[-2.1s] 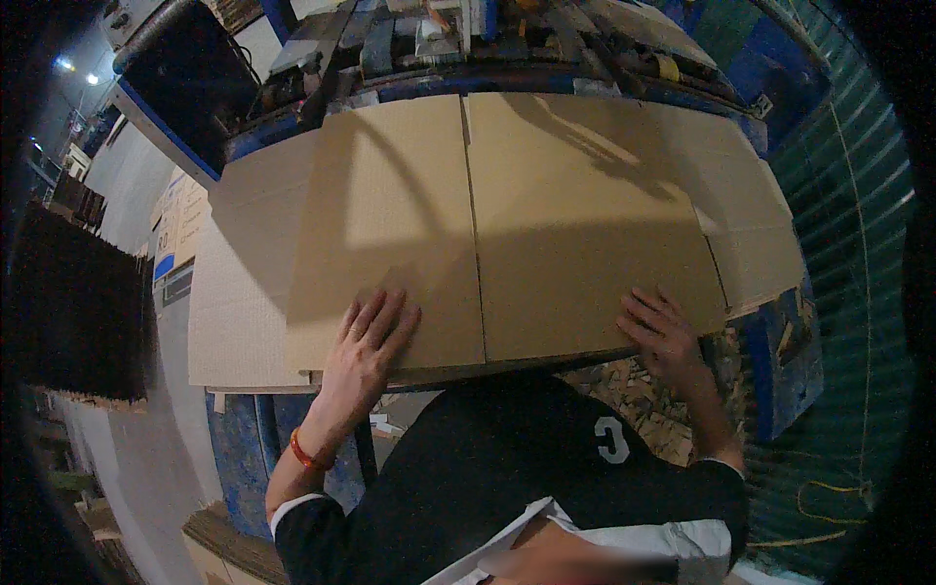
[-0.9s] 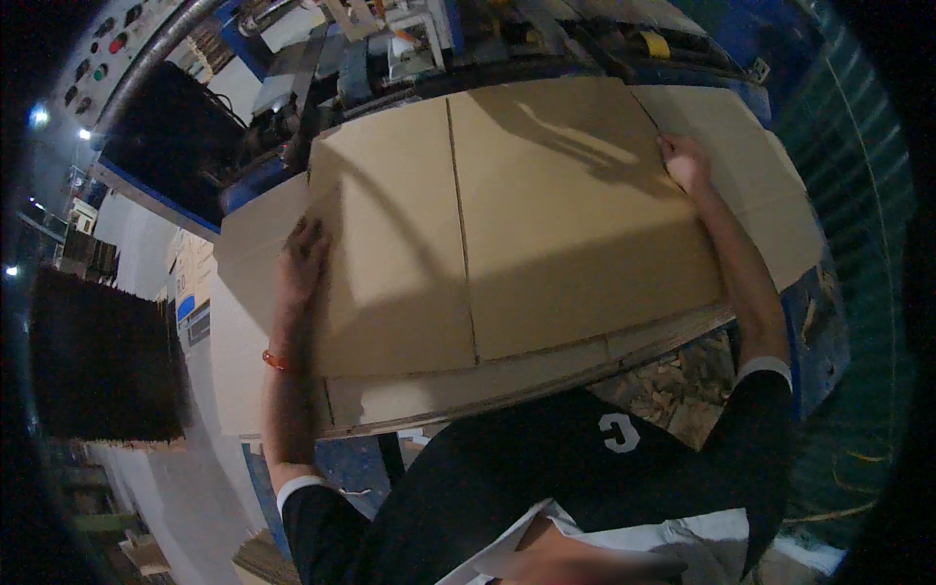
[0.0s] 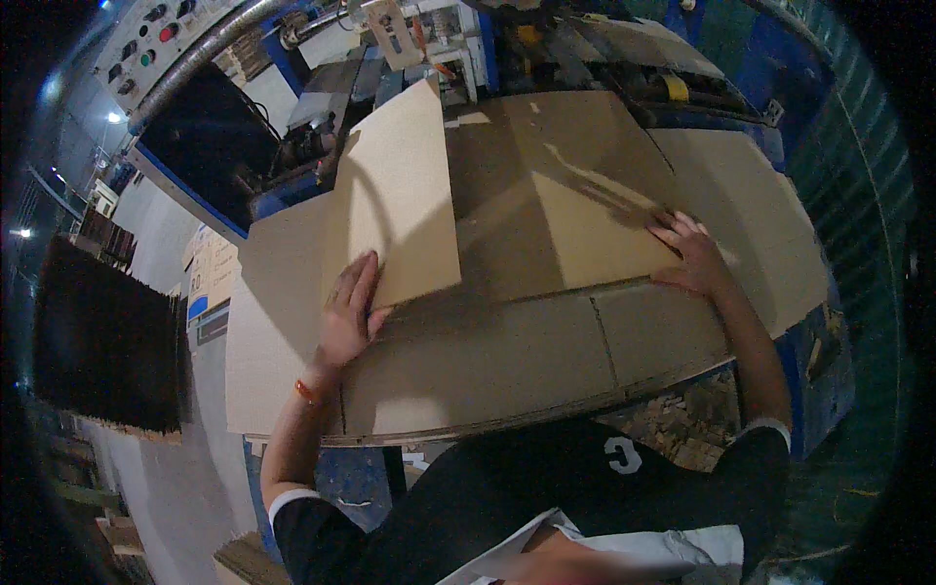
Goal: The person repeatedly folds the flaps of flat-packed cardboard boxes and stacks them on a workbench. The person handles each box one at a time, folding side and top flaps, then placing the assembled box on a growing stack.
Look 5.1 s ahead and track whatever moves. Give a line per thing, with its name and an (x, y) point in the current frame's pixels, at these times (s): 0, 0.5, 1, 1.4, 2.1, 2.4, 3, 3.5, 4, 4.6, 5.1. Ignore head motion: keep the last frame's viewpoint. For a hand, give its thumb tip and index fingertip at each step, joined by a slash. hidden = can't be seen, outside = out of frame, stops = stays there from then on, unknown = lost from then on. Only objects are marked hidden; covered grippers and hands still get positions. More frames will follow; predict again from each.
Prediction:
flat brown cardboard box blank: (500, 197) (479, 110) hidden hidden hidden hidden hidden hidden hidden hidden hidden
flat brown cardboard box blank: (505, 344) (505, 344) (471, 299) (493, 288) (560, 277) (491, 303) (521, 277) (520, 270) (523, 266) (525, 267) (513, 260)
left hand: (387, 304)/(374, 258) (311, 256)/(273, 226) (258, 391)/(236, 389) (207, 380)/(185, 367) (184, 390)/(186, 372) (261, 394)/(257, 381) (411, 394)/(438, 364) (329, 275)/(328, 261) (327, 239)/(324, 258) (346, 244)/(321, 232) (442, 412)/(426, 336)
right hand: (654, 281)/(652, 225) (693, 240)/(698, 200) (774, 290)/(776, 277) (795, 273)/(794, 262) (823, 261)/(828, 249) (704, 385)/(711, 369) (630, 382)/(619, 370) (709, 200)/(700, 201) (692, 194)/(691, 202) (699, 201)/(700, 186) (672, 356)/(682, 289)

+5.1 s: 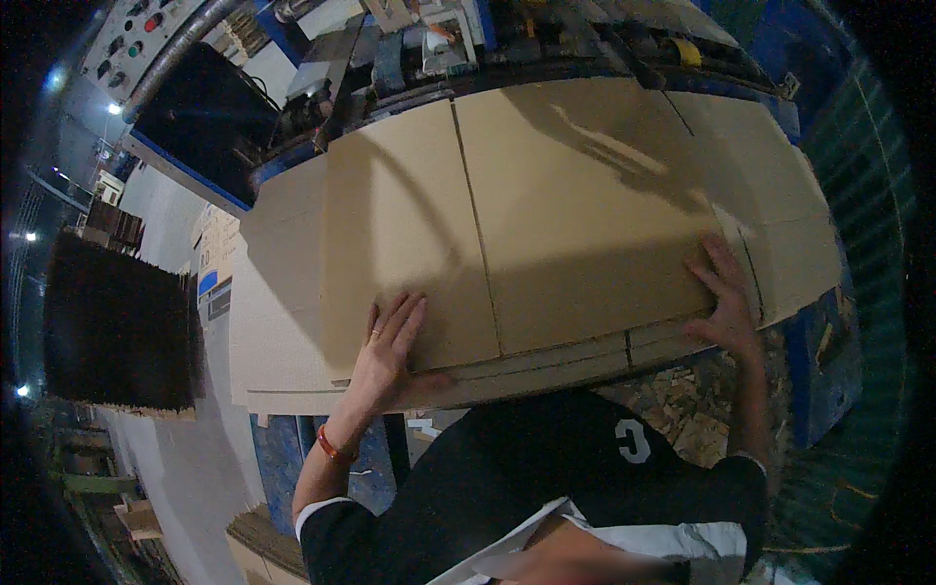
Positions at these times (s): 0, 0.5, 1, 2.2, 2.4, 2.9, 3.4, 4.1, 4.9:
flat brown cardboard box blank: (515, 222) (494, 182) (487, 130) hidden hidden hidden hidden hidden hidden
flat brown cardboard box blank: (526, 373) (526, 373) (526, 373) (469, 246) (480, 249) (553, 236) (502, 286) (521, 220) (509, 147)
left hand: (441, 380)/(423, 302) (412, 290)/(400, 250) (405, 162)/(395, 134) (236, 367)/(209, 364) (208, 373)/(188, 366) (170, 347)/(171, 340) (271, 366)/(262, 347) (381, 329)/(393, 288) (389, 247)/(392, 208)
right hand: (681, 329)/(693, 259) (680, 274)/(688, 221) (645, 161)/(653, 140) (804, 274)/(807, 268) (809, 261)/(816, 253) (845, 230)/(850, 225) (749, 347)/(754, 323) (684, 310)/(672, 284) (638, 217)/(628, 181)

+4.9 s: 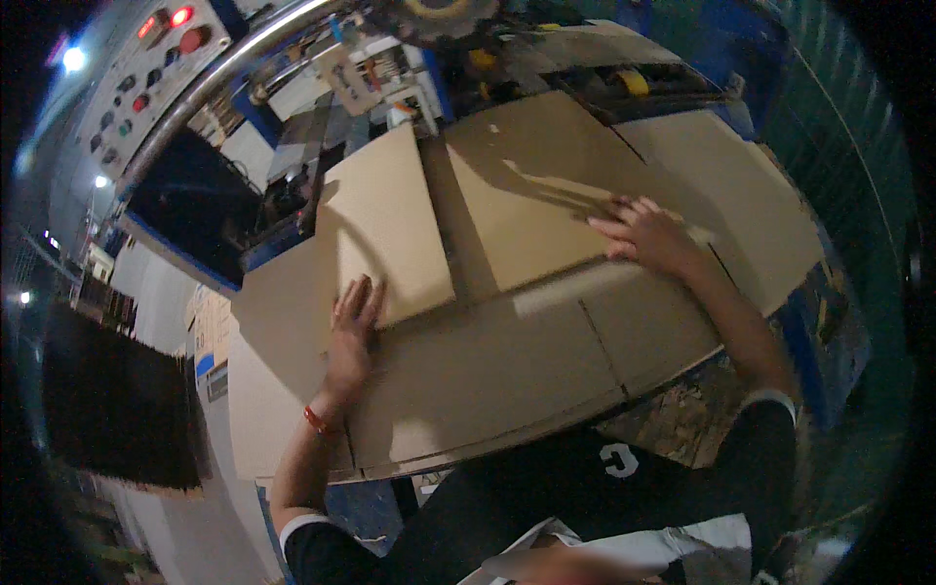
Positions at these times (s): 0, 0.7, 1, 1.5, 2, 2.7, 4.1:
flat brown cardboard box blank: (480, 212) (522, 75) hidden hidden hidden hidden hidden
flat brown cardboard box blank: (505, 351) (551, 274) (547, 284) (504, 308) (516, 309) (474, 207) hidden
flat brown cardboard box blank: hidden hidden hidden (516, 415) (516, 415) (516, 415) (484, 299)
left hand: (380, 322)/(378, 285) (258, 428)/(228, 432) (230, 445)/(221, 455) (224, 446)/(226, 430) (384, 450)/(386, 413) (373, 310)/(361, 267) (187, 421)/(157, 428)
right hand: (612, 256)/(597, 223) (750, 271)/(779, 260) (788, 247)/(801, 244) (812, 210)/(815, 185) (676, 380)/(658, 368) (611, 261)/(601, 221) (762, 245)/(786, 249)

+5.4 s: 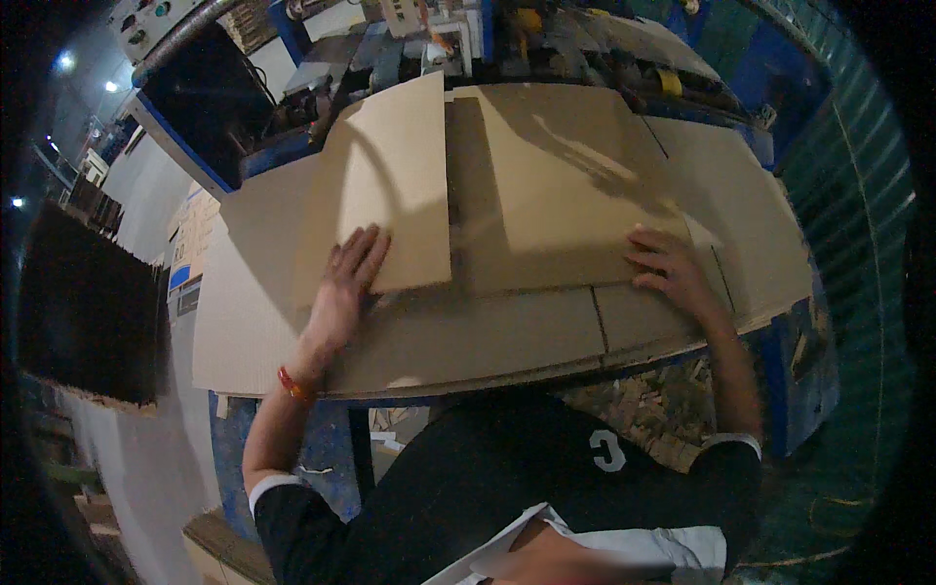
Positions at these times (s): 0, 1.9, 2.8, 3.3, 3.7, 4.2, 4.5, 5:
flat brown cardboard box blank: (490, 329) (425, 297) (485, 183) (477, 132) (430, 84) hidden hidden hidden
flat brown cardboard box blank: hidden (453, 265) (453, 265) (453, 265) (453, 265) (460, 239) (449, 228) (500, 249)
left hand: (370, 283)/(385, 237) (258, 348)/(252, 327) (340, 272)/(360, 231) (391, 191)/(388, 152) (313, 243)/(255, 232) (204, 338)/(179, 352) (154, 325)/(128, 322) (239, 349)/(234, 336)
right hand: (638, 280)/(628, 255) (771, 325)/(774, 310) (621, 298)/(606, 276) (628, 178)/(621, 159) (684, 232)/(684, 207) (740, 273)/(757, 264) (794, 269)/(800, 262) (776, 318)/(792, 288)

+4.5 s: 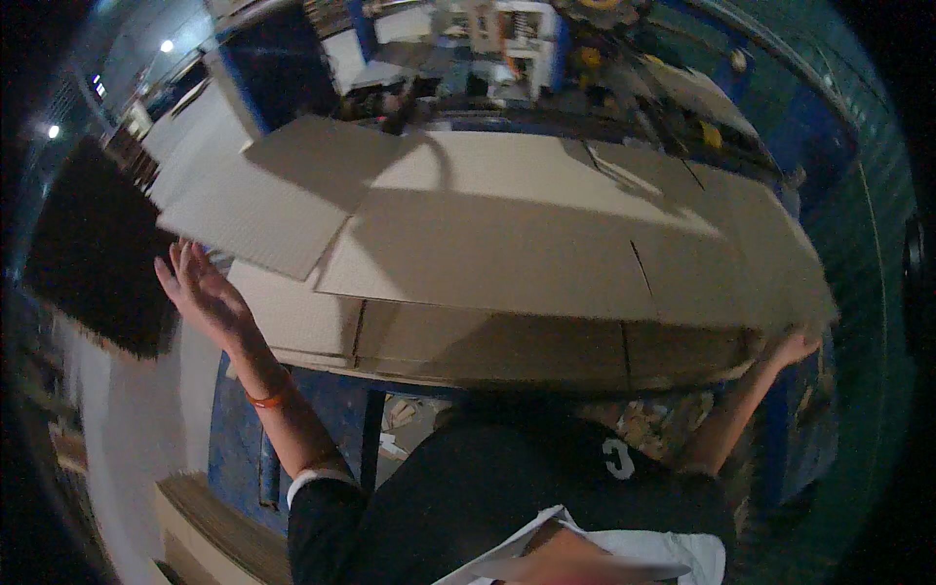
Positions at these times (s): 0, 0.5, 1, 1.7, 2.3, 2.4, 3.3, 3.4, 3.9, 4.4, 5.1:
flat brown cardboard box blank: (512, 227) (553, 254) (561, 255) (548, 253) (550, 251) (554, 250) (540, 167) (544, 149) (560, 86) hidden hidden
flat brown cardboard box blank: (505, 348) (505, 348) (505, 348) (505, 348) (505, 348) (505, 348) (505, 348) (505, 348) (505, 348) (532, 234) (558, 261)
left hand: (194, 262)/(164, 256) (273, 311)/(270, 298) (432, 344)/(466, 315) (359, 183)/(361, 192) (384, 183)/(373, 178) (396, 202)/(385, 187) (424, 224)/(440, 183) (433, 195)/(443, 156) (284, 274)/(244, 268) (209, 283)/(179, 288) (401, 345)/(434, 314)
right hand: (806, 315)/(812, 311) (787, 353)/(803, 326) (687, 361)/(673, 344) (698, 204)/(702, 199) (701, 203)/(705, 202) (703, 211)/(708, 201) (661, 259)/(665, 222) (657, 229)/(663, 201) (759, 317)/(783, 304) (802, 326)/(812, 323) (675, 386)/(664, 370)

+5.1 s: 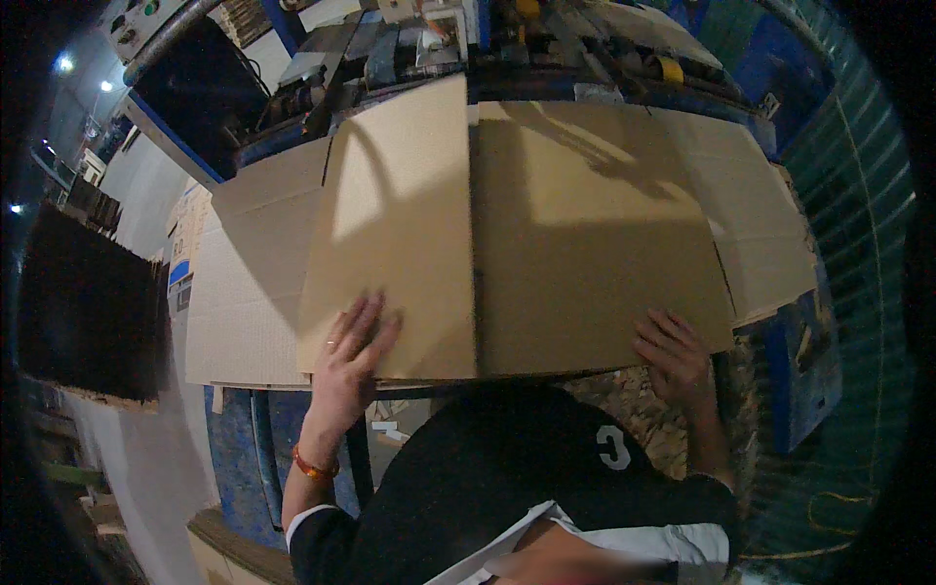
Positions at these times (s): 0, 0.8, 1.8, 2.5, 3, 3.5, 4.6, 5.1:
flat brown cardboard box blank: (509, 241) (484, 110) hidden hidden hidden hidden hidden hidden
flat brown cardboard box blank: (249, 278) (249, 278) (489, 235) (468, 231) (506, 246) (489, 174) hidden hidden
flat brown cardboard box blank: hidden hidden hidden (475, 340) (475, 340) (475, 340) (522, 225) (486, 244)
left hand: (361, 357)/(385, 322) (366, 162)/(376, 120) (233, 334)/(200, 352) (179, 316)/(186, 303) (368, 362)/(394, 321) (354, 258)/(372, 215) (224, 313)/(189, 318) (204, 312)/(208, 299)
right hand: (657, 355)/(644, 341) (601, 167)/(602, 133) (764, 243)/(781, 241) (820, 229)/(824, 216) (647, 355)/(632, 340) (617, 282)/(608, 223) (734, 274)/(764, 271) (794, 297)/(816, 276)

